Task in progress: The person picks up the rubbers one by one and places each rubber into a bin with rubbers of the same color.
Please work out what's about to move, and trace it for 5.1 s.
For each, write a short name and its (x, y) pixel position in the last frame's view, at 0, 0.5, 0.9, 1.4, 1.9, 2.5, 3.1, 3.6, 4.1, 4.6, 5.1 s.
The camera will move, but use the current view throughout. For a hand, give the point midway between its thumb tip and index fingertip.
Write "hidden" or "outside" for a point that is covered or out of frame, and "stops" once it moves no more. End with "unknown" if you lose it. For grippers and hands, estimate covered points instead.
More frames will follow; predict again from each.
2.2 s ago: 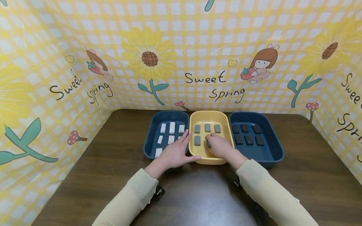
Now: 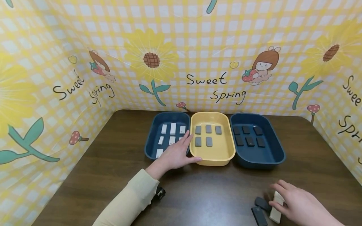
long white rubber: (277, 208) (277, 210) (277, 211) (278, 212) (277, 212) (266, 193) (235, 167) (211, 157) (186, 154) (171, 150) (169, 153)

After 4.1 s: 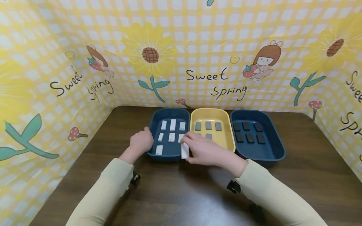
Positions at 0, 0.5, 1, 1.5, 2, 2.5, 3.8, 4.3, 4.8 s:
long white rubber: (185, 151) (171, 147) (168, 150) stops
right hand: (177, 151) (163, 145) (161, 147) (161, 148) (160, 148) (164, 147) (254, 180) (270, 198) (273, 195)

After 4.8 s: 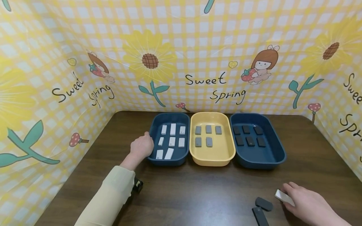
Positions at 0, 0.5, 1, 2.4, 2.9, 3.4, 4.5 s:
long white rubber: (286, 198) (283, 196) (268, 186) (186, 140) (176, 153) hidden hidden
right hand: (275, 199) (272, 195) (255, 186) (176, 138) (168, 141) (171, 146) (170, 147)

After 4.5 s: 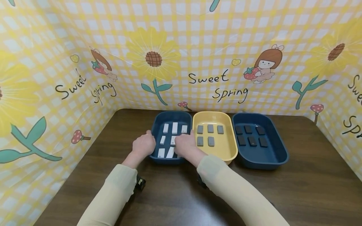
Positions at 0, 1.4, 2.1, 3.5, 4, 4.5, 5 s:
rounded black rubber: (265, 204) (265, 204) (265, 204) (266, 203) (268, 182) (263, 154) (251, 148)
left hand: (145, 134) (145, 134) (145, 134) (145, 134) (157, 128) (208, 141) (230, 150)
right hand: (171, 146) (220, 155) (251, 185) (257, 205) (257, 181) (253, 154) (242, 147)

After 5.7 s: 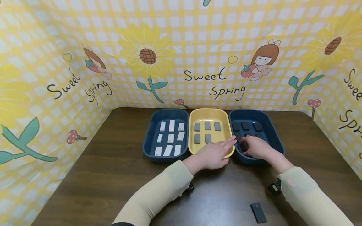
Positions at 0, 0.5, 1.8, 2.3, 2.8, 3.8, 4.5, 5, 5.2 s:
rectangular black rubber: (259, 213) (259, 213) (259, 213) (257, 211) (258, 211) (265, 170) (261, 144) (256, 148) (255, 150)
right hand: (233, 149) (235, 147) (246, 198) (247, 212) (247, 211) (256, 171) (252, 146) (245, 150) (245, 151)

